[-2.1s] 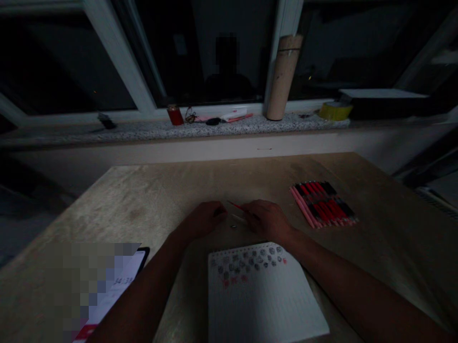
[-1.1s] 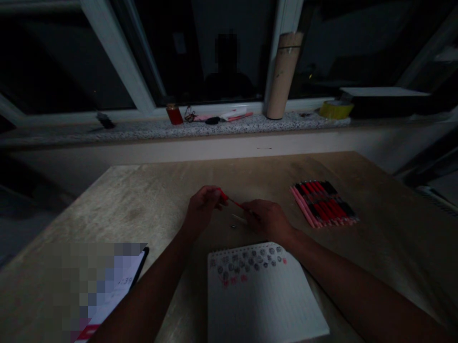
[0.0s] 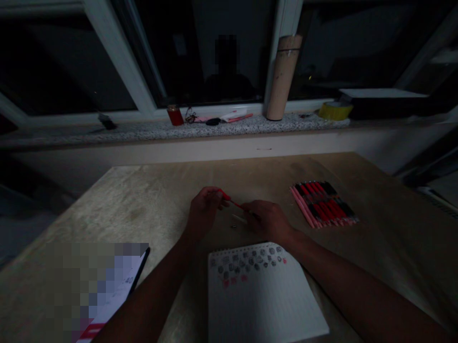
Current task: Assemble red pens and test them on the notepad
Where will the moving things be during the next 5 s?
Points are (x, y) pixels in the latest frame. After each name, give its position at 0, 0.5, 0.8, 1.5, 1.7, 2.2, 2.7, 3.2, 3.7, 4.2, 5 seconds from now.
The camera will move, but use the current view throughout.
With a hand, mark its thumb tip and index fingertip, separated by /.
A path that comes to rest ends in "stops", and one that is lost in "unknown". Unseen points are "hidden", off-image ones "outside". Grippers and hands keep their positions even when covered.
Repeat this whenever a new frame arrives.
red rubber grip sleeve: (224, 195) (224, 195) (227, 198) (216, 196) hidden hidden hidden hidden (221, 219) stops
clear pen barrel tube: (238, 218) (238, 218) (238, 218) (238, 218) (238, 218) (238, 218) (240, 218) (241, 218) (220, 196) stops
left hand: (221, 192)/(222, 193) (221, 192)/(221, 193) (225, 194)/(224, 195) (218, 200)/(219, 199) (226, 220)/(228, 217) (232, 216)/(232, 218) (234, 226)/(233, 227) (239, 226)/(239, 225) (216, 197)/(217, 197) stops

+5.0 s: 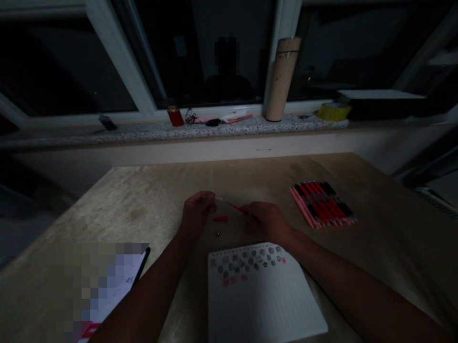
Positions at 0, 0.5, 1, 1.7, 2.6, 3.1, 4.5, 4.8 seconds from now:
clear pen barrel tube: (220, 199) (224, 203) (222, 200) (224, 203) (228, 207) (223, 202) (226, 206) (227, 207)
left hand: (215, 197)/(215, 198) (230, 207)/(227, 206) (218, 199)/(216, 200) (220, 200)/(218, 202) (227, 205)/(224, 205) (219, 202)/(217, 203) (224, 205)/(222, 205) (226, 205)/(224, 205)

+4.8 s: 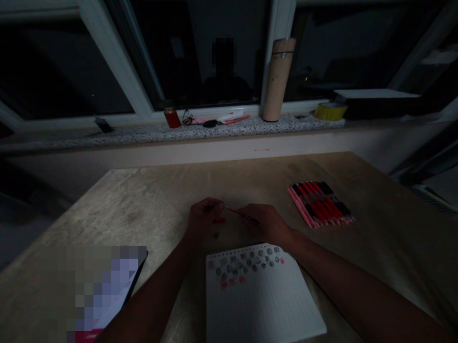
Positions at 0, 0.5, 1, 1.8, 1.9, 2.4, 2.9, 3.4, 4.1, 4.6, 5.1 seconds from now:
red pen body with refill: (241, 214) (243, 216) (242, 213) (243, 209) (238, 204) (239, 203) (241, 205) (239, 204) (239, 203) (239, 204) (244, 212)
clear pen barrel tube: (225, 209) (230, 213) (230, 211) (228, 205) (220, 201) (220, 201) (221, 201) (220, 200) (220, 200) (220, 201) (231, 208)
left hand: (224, 206)/(222, 207) (234, 218)/(234, 214) (234, 215)/(234, 215) (222, 202)/(225, 204) (217, 199)/(220, 200) (215, 198)/(217, 199) (217, 199)/(219, 200) (215, 199)/(217, 200) (215, 199)/(217, 200) (216, 199)/(218, 200) (228, 205)/(230, 207)
right hand: (244, 221)/(234, 215) (241, 222)/(235, 217) (240, 219)/(237, 213) (245, 208)/(243, 213) (247, 206)/(246, 208) (249, 207)/(246, 205) (252, 204)/(252, 216) (248, 208)/(249, 216) (250, 206)/(249, 214) (250, 208)/(252, 218) (245, 217)/(241, 214)

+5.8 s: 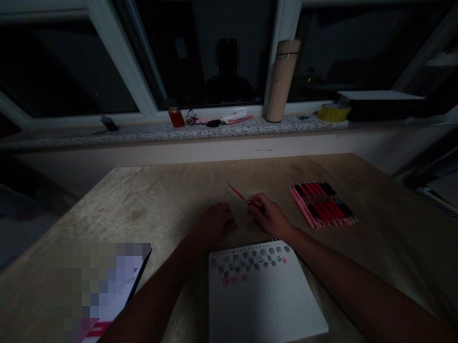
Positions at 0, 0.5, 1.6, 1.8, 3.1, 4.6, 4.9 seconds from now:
clear pen barrel tube: (240, 194) (238, 196) (237, 200) (236, 200) (235, 204) stops

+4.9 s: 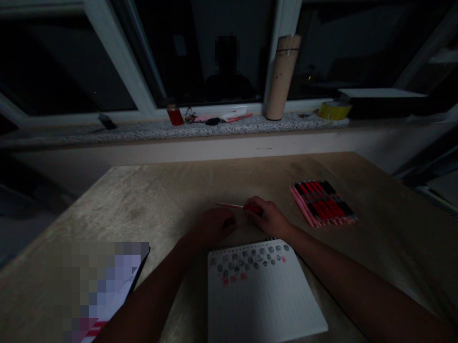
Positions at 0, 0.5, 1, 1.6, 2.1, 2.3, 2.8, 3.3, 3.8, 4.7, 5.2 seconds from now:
red rubber grip sleeve: (228, 223) (229, 222) (228, 221) (223, 226) (218, 230) stops
small metal pen tip: hidden hidden hidden hidden (216, 234) (216, 234) (216, 234) hidden hidden (224, 195) (226, 199)
left hand: (235, 226)/(232, 227) (234, 226)/(232, 227) (234, 224)/(233, 224) (235, 216)/(238, 209) (220, 196)/(217, 212) (221, 197)/(217, 212) (229, 213)/(224, 216) (223, 233)/(214, 234) (221, 230)/(216, 231) (225, 199)/(225, 199) (226, 197)/(226, 198)

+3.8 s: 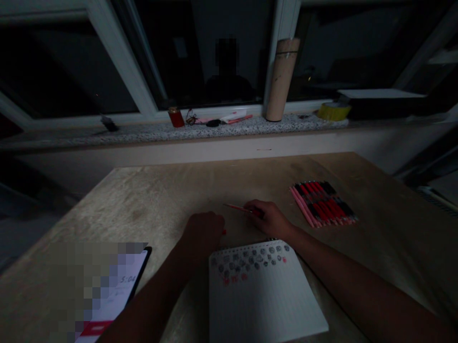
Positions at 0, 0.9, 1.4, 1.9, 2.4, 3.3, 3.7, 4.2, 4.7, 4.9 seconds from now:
left hand: (222, 231)/(217, 232) (226, 200)/(226, 199) (227, 197)/(227, 199) (230, 201)/(228, 201) (231, 203)/(233, 204) (232, 204)/(235, 203) stops
right hand: (248, 214)/(244, 212) (251, 210)/(248, 207) (251, 213)/(248, 209) (249, 213)/(244, 212) (247, 215)/(248, 213) (247, 216)/(251, 222) (248, 215)/(250, 221) (247, 216)/(249, 217) (246, 217)/(248, 216) (247, 218)/(249, 220)

